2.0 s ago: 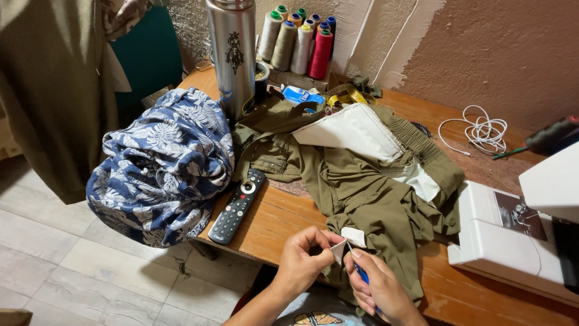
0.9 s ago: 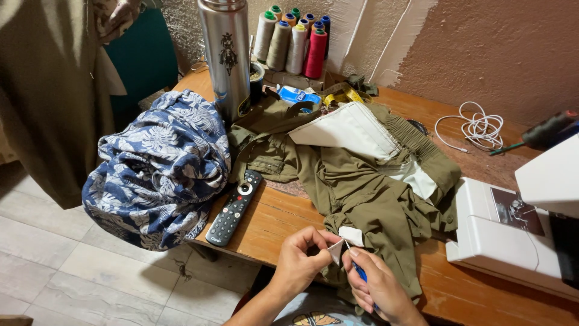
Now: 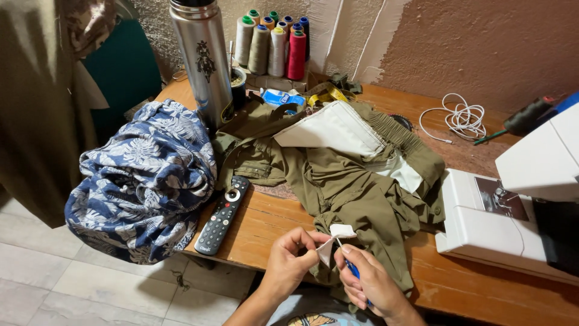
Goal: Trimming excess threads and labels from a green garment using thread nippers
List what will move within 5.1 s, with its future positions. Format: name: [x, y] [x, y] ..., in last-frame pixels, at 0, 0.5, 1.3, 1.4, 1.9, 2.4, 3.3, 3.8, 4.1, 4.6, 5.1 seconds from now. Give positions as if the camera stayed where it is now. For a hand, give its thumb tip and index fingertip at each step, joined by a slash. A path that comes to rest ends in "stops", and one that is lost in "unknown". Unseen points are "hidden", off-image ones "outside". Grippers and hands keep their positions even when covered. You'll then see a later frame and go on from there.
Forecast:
blue thread nippers: [353, 269] [351, 269] [351, 269] [350, 267] [356, 263] [375, 267] [355, 242] [367, 242] [353, 244] [355, 244] [399, 235]
left hand: [317, 254]/[311, 255] [317, 254]/[311, 256] [316, 255]/[310, 257] [318, 255]/[311, 257] [316, 256]/[311, 258] [340, 274]/[340, 264] [324, 256]/[329, 215] [334, 247]/[334, 243] [332, 248]/[327, 246] [331, 247]/[332, 244] [330, 249]/[334, 240]
right hand: [343, 245]/[337, 266] [339, 247]/[336, 268] [340, 246]/[335, 268] [341, 245]/[336, 267] [347, 240]/[341, 261] [358, 252]/[354, 257] [333, 245]/[344, 242] [336, 241]/[349, 234] [330, 238]/[342, 236] [332, 236]/[342, 229] [376, 224]/[390, 222]

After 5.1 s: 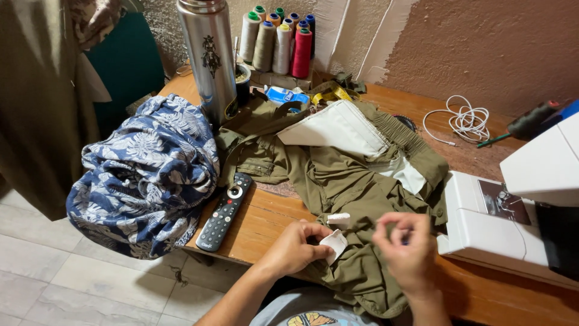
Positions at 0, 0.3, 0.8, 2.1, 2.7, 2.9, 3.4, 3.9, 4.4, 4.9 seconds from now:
blue thread nippers: [404, 239] [378, 252] [364, 253] [369, 245] [369, 244] [376, 247] [365, 253] [365, 249] [375, 253] [364, 251]
left hand: [334, 252]/[338, 243] [336, 248]/[339, 243] [335, 243]/[336, 246] [334, 245]/[337, 249] [334, 243]/[335, 250] [334, 242]/[330, 252] [334, 241]/[331, 250] [334, 242]/[329, 252] [334, 241]/[333, 248] [334, 244]/[330, 253]
right hand: [380, 227]/[395, 226] [350, 245]/[367, 248] [342, 246]/[353, 244] [344, 240]/[358, 242] [343, 241]/[358, 242] [348, 243]/[367, 245] [344, 244]/[357, 246] [342, 243]/[357, 242] [345, 249]/[368, 248] [342, 245]/[359, 246]

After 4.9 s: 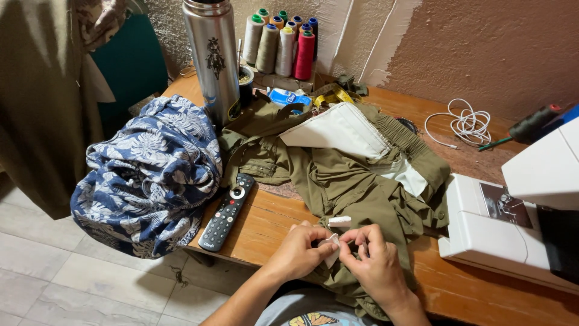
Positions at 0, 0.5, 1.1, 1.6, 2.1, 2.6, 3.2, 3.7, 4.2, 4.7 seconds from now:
blue thread nippers: [365, 252] [364, 248] [368, 244] [371, 246] [390, 254] [412, 264] [378, 254] [375, 249] stops
left hand: [336, 244]/[332, 253] [335, 242]/[324, 255] [334, 242]/[323, 253] [334, 246]/[325, 257] [338, 238]/[324, 223] [341, 247]/[349, 243] [346, 249]/[342, 264] [344, 249]/[342, 251] [342, 249]/[339, 255] [338, 248]/[337, 252]
right hand: [344, 245]/[361, 246] [337, 241]/[356, 244] [345, 239]/[361, 239] [350, 242]/[357, 233] [505, 301]/[529, 295] [386, 254]/[381, 234] [353, 250]/[348, 243] [344, 248]/[346, 240] [343, 248]/[347, 238] [350, 247]/[350, 241]

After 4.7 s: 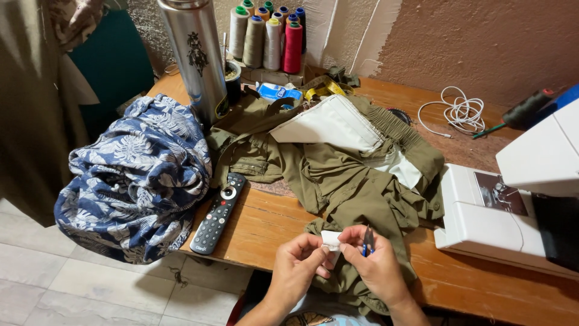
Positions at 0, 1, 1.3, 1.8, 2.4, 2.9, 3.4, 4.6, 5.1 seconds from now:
blue thread nippers: [367, 245] [368, 258] [362, 259] [380, 252] [365, 256] [355, 258] [358, 256] hidden hidden
left hand: [329, 247]/[328, 251] [331, 249]/[328, 253] [332, 251]/[328, 255] [334, 253]/[329, 255] [335, 254]/[330, 259] [326, 250]/[332, 259] [328, 251]/[331, 266] stops
right hand: [342, 246]/[341, 240] [338, 251]/[346, 236] [337, 251]/[345, 242] [354, 244]/[365, 237] [338, 252]/[347, 244] [332, 252]/[344, 245] [332, 251]/[341, 244] [344, 244]/[362, 242] [333, 252]/[348, 247]

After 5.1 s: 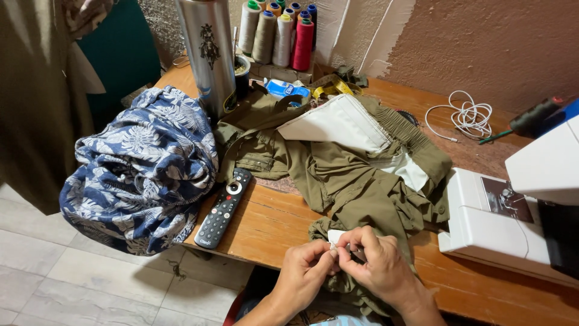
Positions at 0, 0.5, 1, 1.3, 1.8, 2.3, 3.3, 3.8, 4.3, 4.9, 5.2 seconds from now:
blue thread nippers: hidden hidden hidden hidden hidden hidden hidden [503, 288] [514, 306] [528, 325] [425, 264]
left hand: [335, 251]/[337, 265] [335, 250]/[340, 261] [335, 252]/[341, 259] [334, 250]/[343, 253] [341, 253]/[345, 256] [342, 256]/[345, 258] [341, 254]/[344, 255] [336, 250]/[338, 251] [319, 235]/[328, 253] [300, 230]/[298, 249] [317, 246]/[314, 242]
right hand: [340, 252]/[355, 247] [353, 250]/[368, 247] [345, 252]/[354, 246] [352, 252]/[370, 248] [343, 255]/[354, 244] [344, 256]/[364, 247] [344, 253]/[360, 248] [462, 279]/[481, 278] outside [496, 304]/[483, 299] [405, 258]/[402, 244]

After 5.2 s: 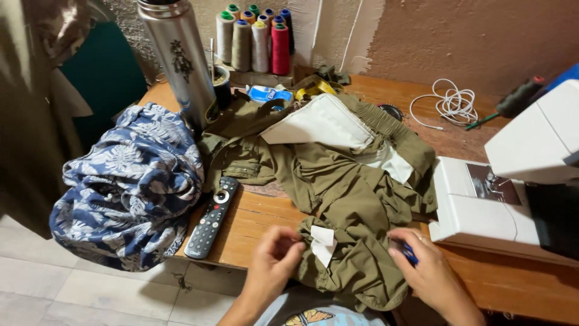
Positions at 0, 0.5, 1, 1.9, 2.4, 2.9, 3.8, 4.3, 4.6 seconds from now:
olive green garment with white labels: [344, 192] [341, 191] [339, 187] [338, 187] [338, 187] [338, 188] [338, 188] [336, 188] [331, 190]
blue thread nippers: [409, 254] [420, 254] [429, 259] stops
left hand: [303, 245]/[299, 242] [298, 244]/[304, 240] [326, 238]/[320, 232] [337, 254]/[329, 237] [291, 224]/[290, 216] [296, 224]/[289, 228] [301, 246]/[300, 229] [306, 263]/[301, 239] [319, 265]/[323, 249]
right hand: [392, 251]/[389, 237] [406, 249]/[411, 236] [335, 279]/[355, 252] [361, 242]/[375, 209] [367, 241]/[372, 248] [387, 243]/[383, 242] [337, 261]/[334, 268] [325, 256]/[327, 253] [350, 241]/[349, 235]

